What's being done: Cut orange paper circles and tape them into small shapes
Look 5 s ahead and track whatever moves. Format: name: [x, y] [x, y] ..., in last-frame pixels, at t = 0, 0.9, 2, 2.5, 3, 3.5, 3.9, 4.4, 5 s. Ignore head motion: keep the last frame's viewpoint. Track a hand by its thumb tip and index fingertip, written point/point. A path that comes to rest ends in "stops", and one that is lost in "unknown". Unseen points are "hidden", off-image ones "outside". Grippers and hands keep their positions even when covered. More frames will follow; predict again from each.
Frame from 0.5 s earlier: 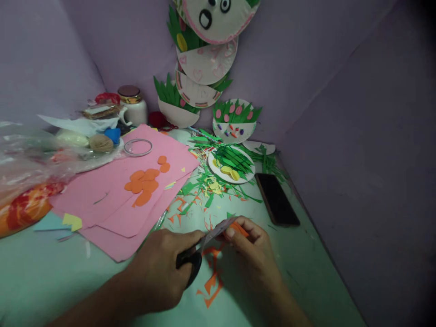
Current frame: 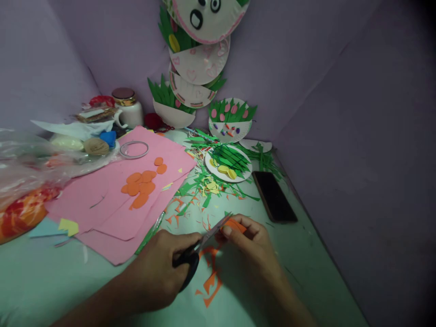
left hand: [192, 262]/[198, 268] [192, 262]/[199, 261] [186, 261]/[196, 264] [189, 262]/[201, 259] [186, 263]/[196, 264] [190, 263]/[194, 263] [189, 261]/[193, 265] [187, 261]/[197, 261] [188, 262]/[197, 268]

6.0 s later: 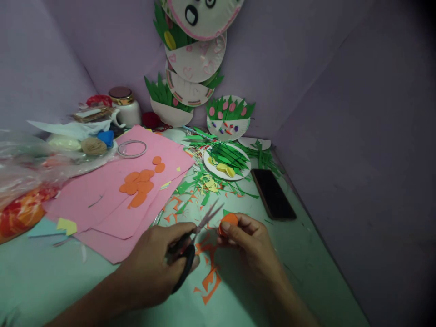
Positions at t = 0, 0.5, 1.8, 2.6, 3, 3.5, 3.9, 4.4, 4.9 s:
black-handled scissors: [192, 236] [199, 244] [198, 242] [197, 242] [196, 244] [195, 244] [194, 245] [193, 245] [193, 237]
orange paper circle cutout: [229, 223] [224, 227] [225, 224] [225, 225] [225, 225] [226, 226] [226, 226] [227, 227] [222, 239]
left hand: [193, 254]/[196, 247] [187, 260]/[194, 261] [186, 262]/[193, 259] [185, 259]/[195, 257] [183, 262]/[192, 262] [180, 261]/[195, 259] stops
right hand: [221, 223]/[223, 230] [217, 227]/[218, 232] [220, 224]/[219, 226] [220, 224]/[218, 228] [222, 222]/[219, 230] [223, 222]/[220, 233] [223, 223]/[221, 234] [224, 225]/[223, 235] [215, 240]/[218, 249]

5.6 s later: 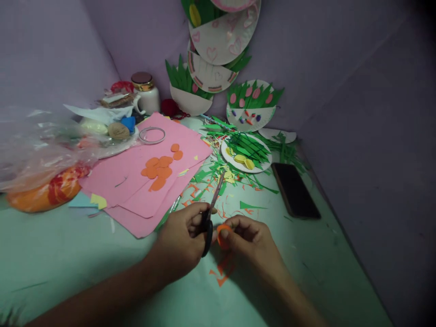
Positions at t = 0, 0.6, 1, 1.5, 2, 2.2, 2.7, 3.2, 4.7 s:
black-handled scissors: [210, 213] [217, 230] [216, 230] [208, 217] [215, 228] [215, 227] [210, 221] [214, 229] [208, 230]
orange paper circle cutout: [223, 235] [240, 223] [240, 223] [245, 215] [247, 218] [246, 217] [245, 215] [248, 215] [245, 218]
left hand: [217, 231]/[216, 216] [207, 244]/[216, 241] [205, 242]/[210, 244] [206, 231]/[210, 233] [203, 242]/[212, 238] [203, 242]/[212, 239] [206, 233]/[210, 235] [203, 242]/[216, 238] [192, 242]/[196, 247]
right hand: [218, 229]/[222, 236] [239, 214]/[240, 218] [240, 214]/[239, 218] [238, 212]/[239, 216] [237, 215]/[237, 223] [236, 216]/[236, 223] [236, 215]/[235, 220] [239, 215]/[238, 224] [237, 222]/[234, 229]

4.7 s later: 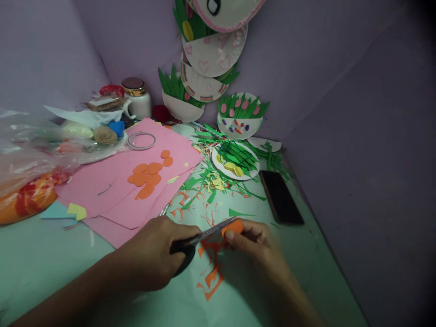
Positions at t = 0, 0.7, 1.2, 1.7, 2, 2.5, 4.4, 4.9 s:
black-handled scissors: [196, 241] [194, 227] [182, 228] [184, 237] [182, 235] hidden [188, 120] [201, 124]
orange paper circle cutout: [232, 228] [228, 228] [205, 235] [207, 238] [277, 200] [287, 194] hidden hidden
left hand: [179, 255]/[182, 260] [202, 242]/[202, 225] [200, 239]/[194, 213] [201, 238]/[192, 212] [194, 231]/[195, 215] outside [189, 125]/[189, 119] [203, 131]/[202, 127]
right hand: [225, 232]/[222, 239] [220, 234]/[222, 245] [232, 226]/[232, 228] [214, 243]/[215, 242] [280, 210]/[279, 212] [287, 201]/[285, 203] unknown

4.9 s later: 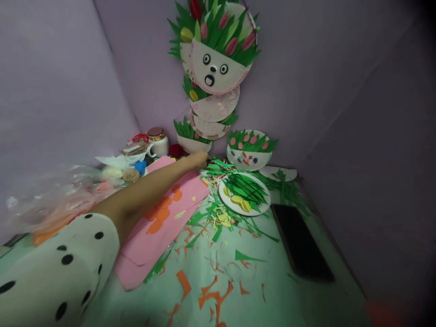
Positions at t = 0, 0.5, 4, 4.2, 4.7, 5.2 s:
orange paper circle cutout: hidden outside [175, 246] [180, 236] [161, 221] [167, 226]
left hand: [211, 165]/[211, 161] [238, 315]/[241, 295] [179, 243]/[173, 243] [182, 235]/[179, 240] [163, 220]/[163, 221] [170, 225]/[168, 226]

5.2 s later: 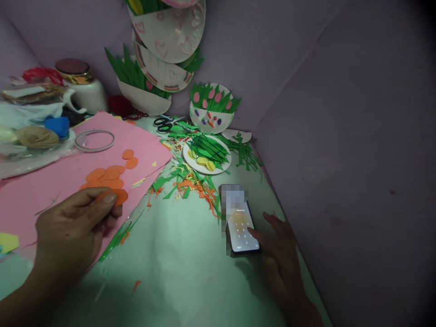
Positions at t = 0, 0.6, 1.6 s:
orange paper circle cutout: [114, 197] [101, 194] [102, 195]
left hand: [119, 195]/[116, 196] [111, 190]/[107, 193] [112, 191]/[105, 192]
right hand: [265, 253]/[250, 231] [277, 258]/[259, 239] [256, 252]/[245, 233]

